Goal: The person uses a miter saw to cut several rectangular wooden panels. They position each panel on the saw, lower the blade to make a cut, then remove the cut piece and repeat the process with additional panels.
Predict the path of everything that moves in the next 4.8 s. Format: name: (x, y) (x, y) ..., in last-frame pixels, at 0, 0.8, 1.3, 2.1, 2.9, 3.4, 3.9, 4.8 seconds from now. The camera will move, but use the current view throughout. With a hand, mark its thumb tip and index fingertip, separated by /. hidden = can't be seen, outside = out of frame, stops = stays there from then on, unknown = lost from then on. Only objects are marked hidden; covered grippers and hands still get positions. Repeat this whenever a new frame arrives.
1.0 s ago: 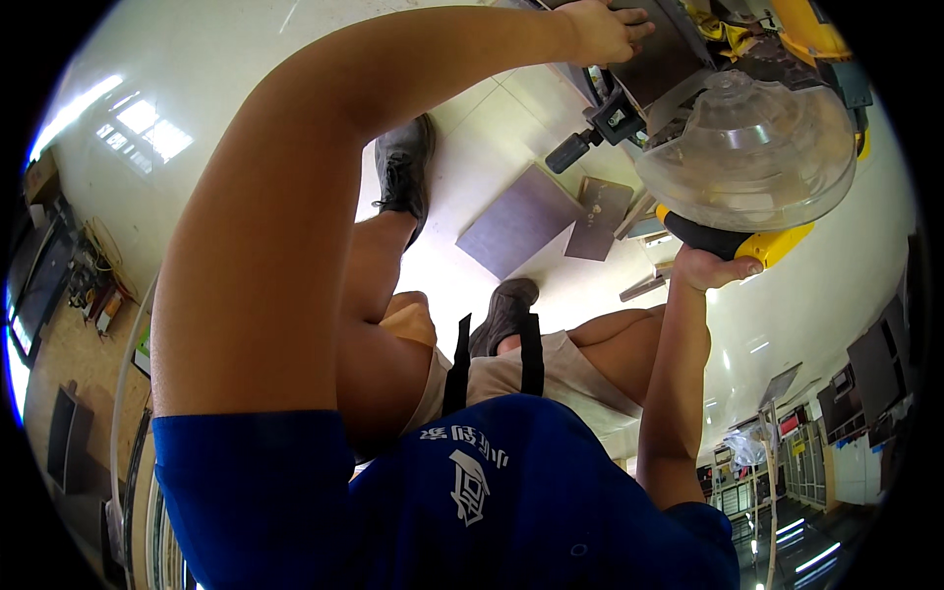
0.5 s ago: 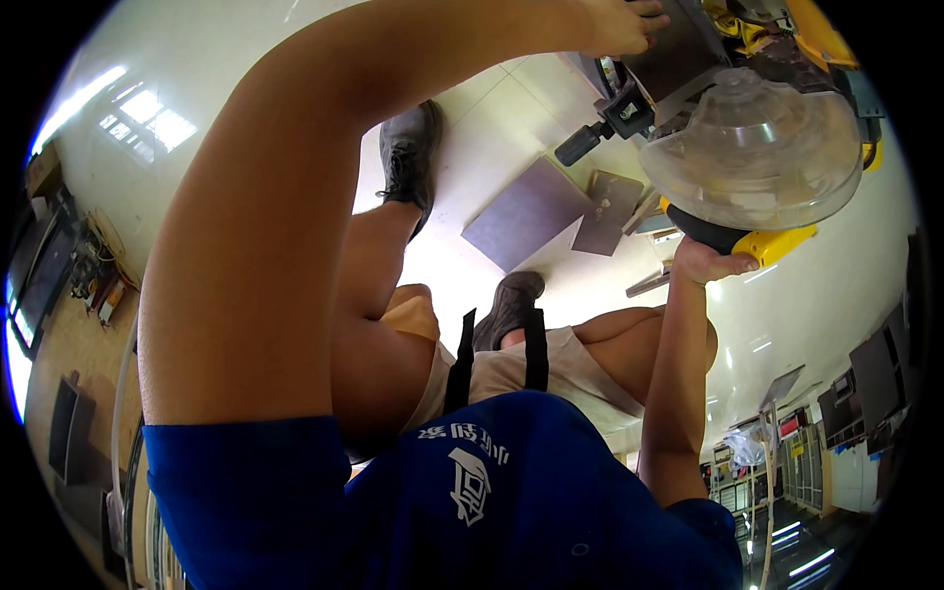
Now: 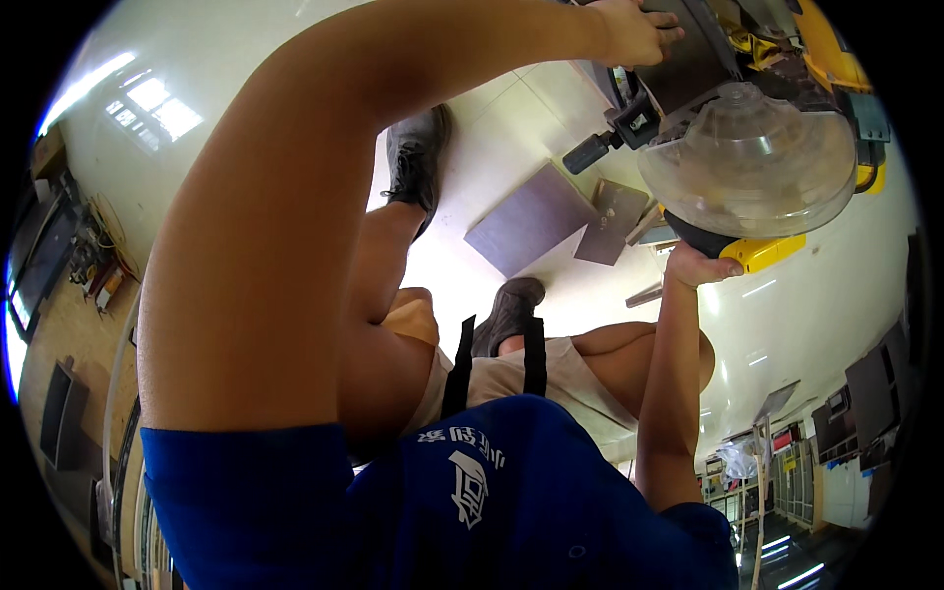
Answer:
yellow miter saw head with clear guard: (767, 145) (782, 141) (785, 143) hidden (781, 141) (781, 141) (781, 141) (793, 136)
dark brown wooden panel: (686, 56) (643, 21) (643, 21) (642, 20) (643, 20) (645, 22) (646, 22) outside
left hand: (645, 56)/(659, 47) (635, 59)/(661, 56) (636, 53)/(665, 56) (634, 49)/(665, 55) (639, 49)/(666, 53) (644, 49)/(669, 53) (640, 46)/(674, 49) outside

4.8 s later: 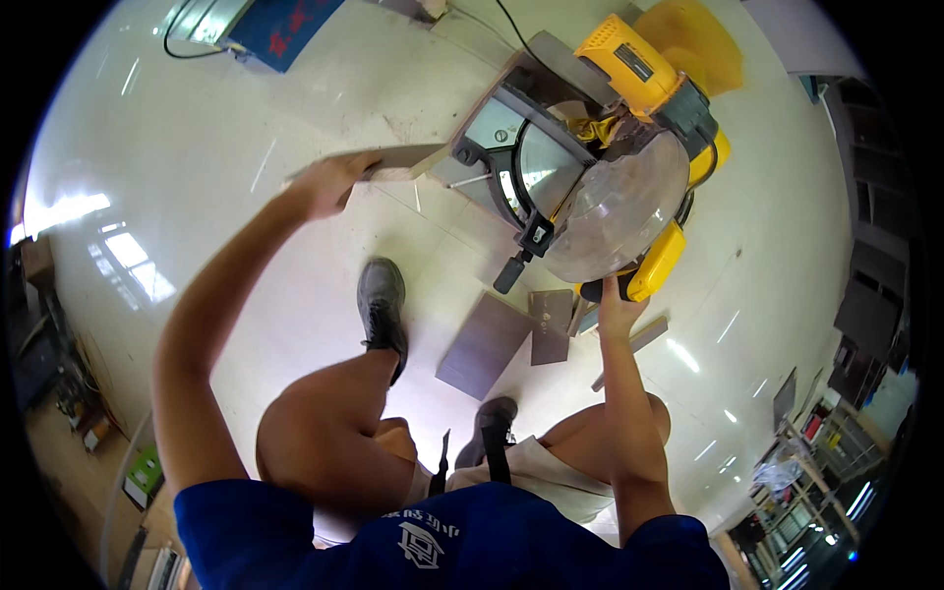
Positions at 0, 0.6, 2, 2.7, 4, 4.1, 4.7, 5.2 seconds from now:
yellow miter saw head with clear guard: (646, 177) (692, 129) hidden hidden hidden hidden hidden hidden
dark brown wooden panel: (376, 164) (395, 202) (487, 341) (453, 331) (552, 339) (557, 335) (533, 330) (537, 316)
dark brown wooden panel: (484, 344) (484, 344) (484, 344) (478, 366) (545, 338) (553, 332) (535, 322) (538, 314)
narrow brown offcut strip: hidden hidden (613, 371) (633, 375) stops
left hand: (350, 182)/(378, 152) (351, 230)/(367, 207) (472, 330)/(486, 310) (452, 318)/(439, 301) (487, 344)/(494, 341) (524, 349)/(511, 338) (491, 323)/(484, 320) (496, 296)/(482, 303)
right hand: (615, 270)/(636, 257) (756, 166)/(743, 156) (584, 376)/(589, 378) (489, 347)/(490, 343) (564, 364)/(553, 355) (566, 360)/(556, 349) (570, 347)/(574, 340) (575, 337)/(581, 328)

